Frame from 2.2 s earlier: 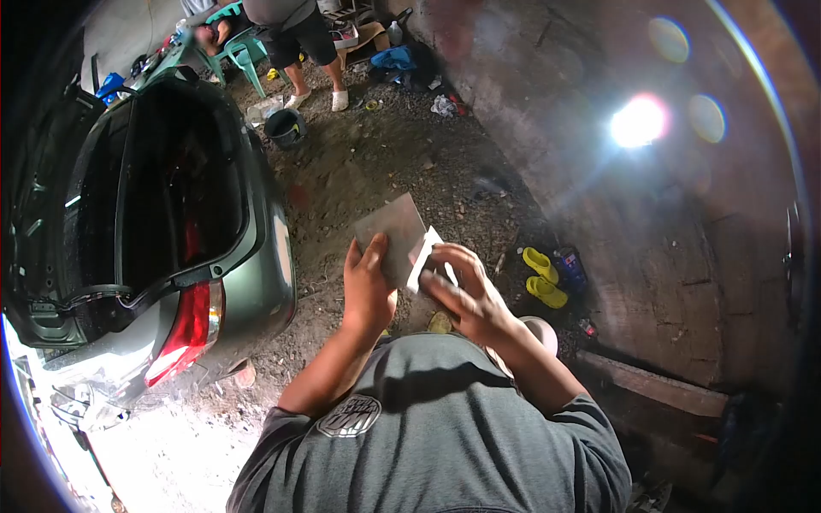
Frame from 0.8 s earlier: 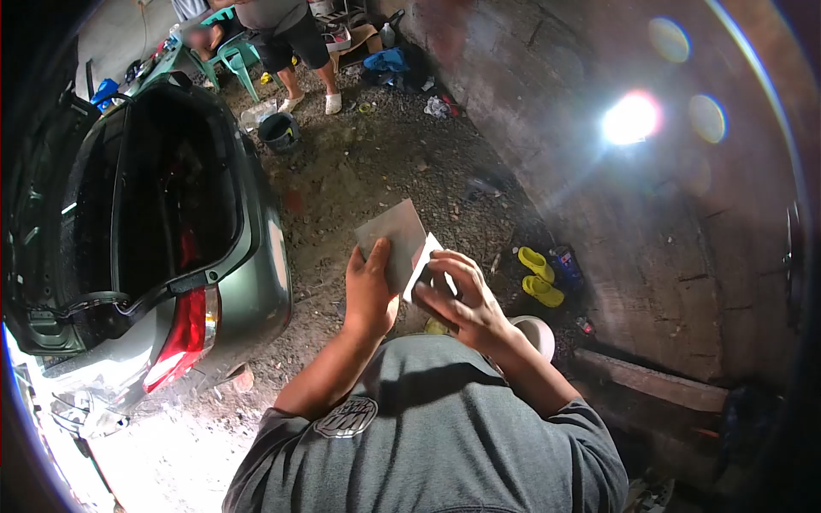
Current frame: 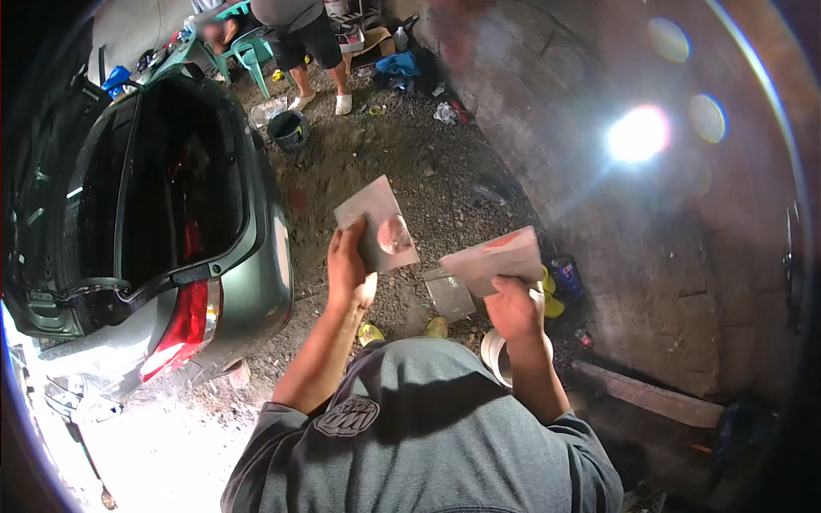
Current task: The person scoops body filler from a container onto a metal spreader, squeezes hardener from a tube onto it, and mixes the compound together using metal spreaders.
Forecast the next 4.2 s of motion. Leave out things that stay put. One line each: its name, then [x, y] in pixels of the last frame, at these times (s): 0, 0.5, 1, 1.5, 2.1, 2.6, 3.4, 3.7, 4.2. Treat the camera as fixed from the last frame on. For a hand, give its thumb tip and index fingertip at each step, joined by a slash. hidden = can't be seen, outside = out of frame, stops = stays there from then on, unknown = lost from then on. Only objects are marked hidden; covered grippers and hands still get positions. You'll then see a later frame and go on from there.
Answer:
rectangular metal spreader: [377, 226] [412, 238] [381, 229] [396, 264] [418, 282] [406, 262] [379, 399] [366, 435] [366, 447]
rectangular metal spreader: [494, 262] [461, 283] [470, 263] [470, 287] [470, 290] [461, 276] [411, 401] [429, 435] [413, 398]
left hand: [360, 223]/[369, 217] [398, 233]/[400, 226] [348, 224]/[361, 211] [386, 253]/[393, 243] [410, 265]/[416, 257] [391, 264]/[393, 255] [377, 407]/[373, 394] [361, 442]/[357, 430] [352, 453]/[350, 440]
right hand: [497, 276]/[503, 245] [452, 290]/[453, 266] [487, 288]/[480, 266] [482, 284]/[481, 263] [479, 286]/[468, 267] [466, 292]/[463, 267] [436, 411]/[417, 417] [450, 438]/[431, 447] [432, 399]/[402, 415]

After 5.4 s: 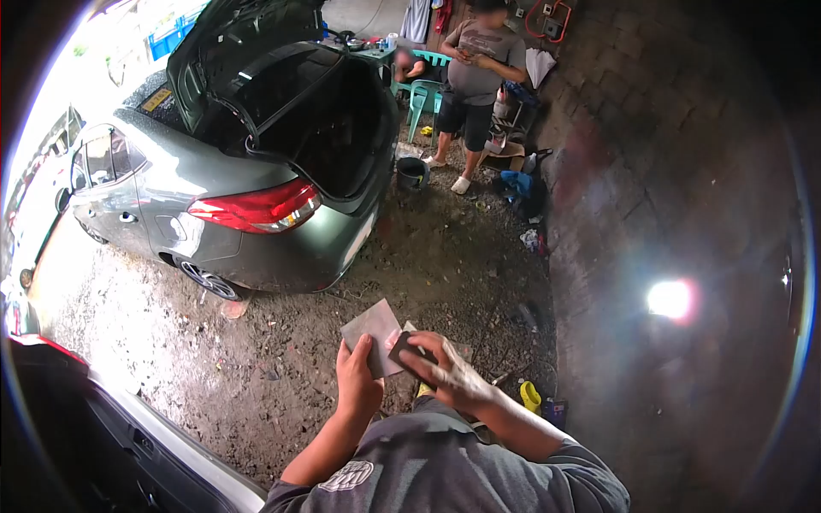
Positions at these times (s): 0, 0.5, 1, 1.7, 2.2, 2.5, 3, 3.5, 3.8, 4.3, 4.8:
rectangular metal spreader: [375, 336] [374, 335] [368, 320] [373, 331] [386, 319] [386, 324] [388, 335] [402, 323] [392, 319] [403, 336] [428, 339]
rectangular metal spreader: [408, 354] [415, 346] [414, 367] [431, 332] [414, 367] [420, 361] [445, 330] [424, 355] [432, 363] [444, 341] [457, 334]
left hand: [365, 336]/[366, 328] [368, 340]/[367, 325] [361, 328]/[354, 306] [365, 330]/[364, 323] [382, 327]/[375, 301] [374, 324]/[373, 316] [380, 331]/[377, 321] [398, 331]/[393, 301] [386, 323]/[382, 306] [394, 333]/[394, 325] [423, 333]/[425, 306]
right hand: [423, 379]/[403, 359] [426, 377]/[406, 367] [424, 398]/[404, 383] [439, 358]/[420, 346] [418, 394]/[404, 385] [424, 391]/[410, 373] [450, 354]/[435, 341] [433, 386]/[415, 375] [443, 394]/[427, 379] [453, 368]/[433, 359] [462, 356]/[448, 344]

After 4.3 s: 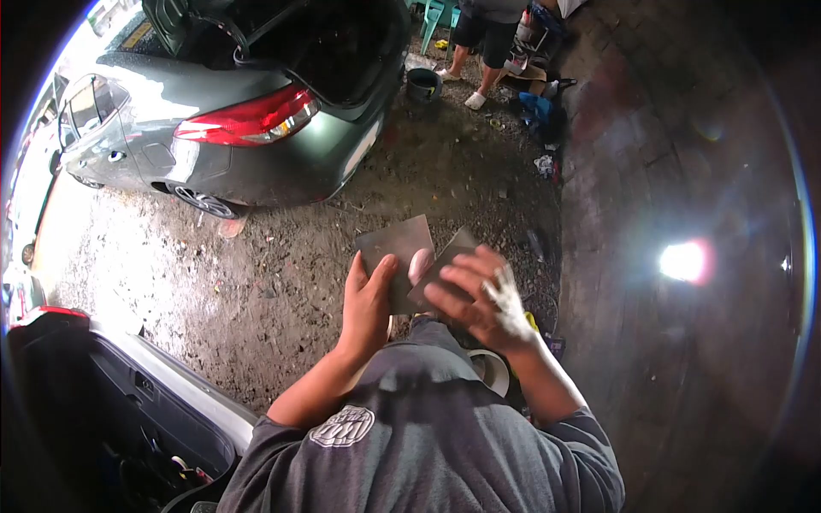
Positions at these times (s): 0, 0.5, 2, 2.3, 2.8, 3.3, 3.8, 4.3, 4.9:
rectangular metal spreader: [399, 260] [430, 266] [538, 125] [572, 136] [562, 123] [551, 167] [549, 147] [562, 161] [571, 137]
rectangular metal spreader: [449, 271] [465, 262] [597, 172] [614, 157] [566, 173] [585, 134] [583, 159] [633, 182] [600, 169]
left hand: [389, 256]/[390, 245] [424, 258]/[428, 224] [528, 115]/[532, 116] [564, 124]/[565, 130] [552, 110]/[550, 113] [552, 152]/[546, 157] [550, 134]/[545, 140] [562, 150]/[559, 151] [570, 126]/[566, 129]
right hand: [456, 304]/[434, 292] [469, 289]/[453, 274] [596, 182]/[601, 173] [609, 166]/[621, 148] [567, 201]/[566, 174] [594, 128]/[589, 122] [592, 160]/[590, 155] [637, 192]/[638, 181] [600, 190]/[600, 165]

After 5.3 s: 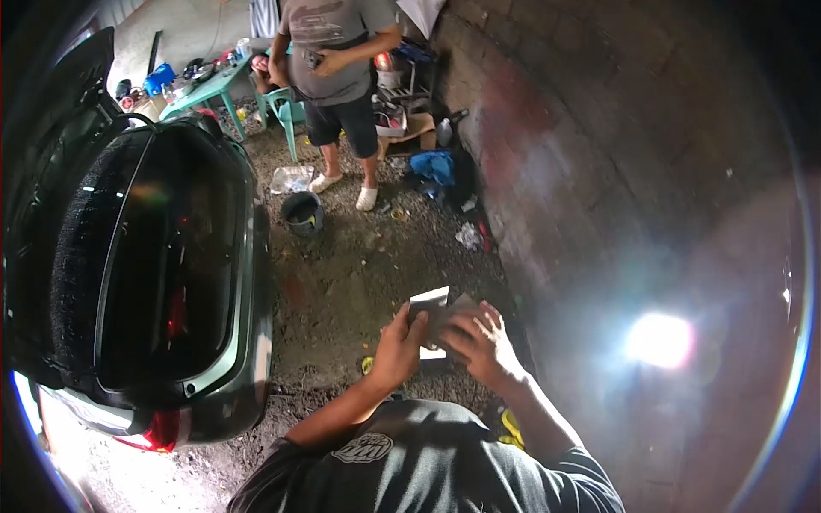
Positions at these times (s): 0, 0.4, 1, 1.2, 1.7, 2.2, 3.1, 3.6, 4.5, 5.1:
rectangular metal spreader: [428, 319] [381, 211] [381, 192] [370, 177] [333, 178] [244, 207] [237, 224] [250, 197] [276, 207] [319, 242]
rectangular metal spreader: [459, 326] [430, 257] [413, 187] [413, 156] [360, 156] [268, 164] [242, 195] [244, 172] [283, 160] [295, 167]
left hand: [425, 314]/[426, 308] [375, 218]/[377, 215] [371, 186]/[374, 186] [361, 174]/[362, 176] [329, 179]/[326, 178] [238, 211]/[228, 215] [236, 224]/[230, 232] [251, 194]/[247, 210] [280, 204]/[276, 212] [323, 251]/[308, 240]
right hand: [453, 352]/[446, 334] [437, 288]/[421, 260] [422, 205]/[417, 187] [424, 164]/[413, 152] [377, 171]/[361, 151] [286, 165]/[265, 163] [260, 192]/[247, 190] [257, 161]/[255, 165] [299, 159]/[289, 157] [301, 166]/[285, 159]

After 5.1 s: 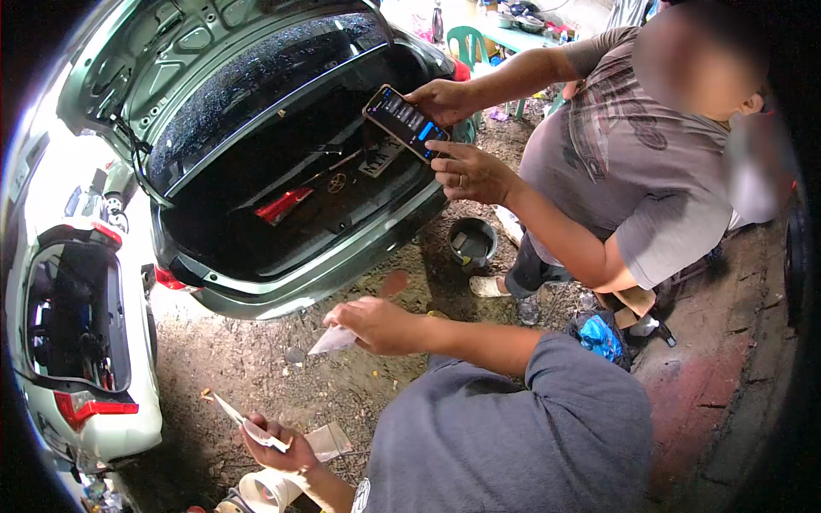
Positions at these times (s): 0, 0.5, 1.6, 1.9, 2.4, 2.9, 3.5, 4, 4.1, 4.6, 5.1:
rectangular metal spreader: [250, 425] [286, 446] [256, 425] [259, 424] [281, 434] [280, 416] [289, 422] [290, 420] [292, 420] [302, 386] [314, 353]
rectangular metal spreader: [333, 339] [316, 342] [244, 382] [247, 383] [240, 378] [248, 361] [256, 365] [258, 369] [259, 368] [269, 326] [282, 293]
left hand: [238, 435]/[242, 417] [270, 444]/[264, 417] [263, 438]/[264, 416] [263, 441]/[261, 418] [267, 439]/[259, 411] [267, 420]/[258, 395] [276, 427]/[271, 404] [276, 426]/[268, 405] [277, 423]/[268, 408] [289, 392]/[284, 369] [299, 358]/[295, 335]
right hand: [352, 335]/[333, 319] [328, 340]/[325, 317] outside outside [327, 346]/[341, 376] [465, 348]/[460, 346] [468, 378]/[457, 378] [442, 392]/[417, 397] [443, 390]/[419, 396] [371, 209]/[372, 201] [371, 172]/[374, 170]

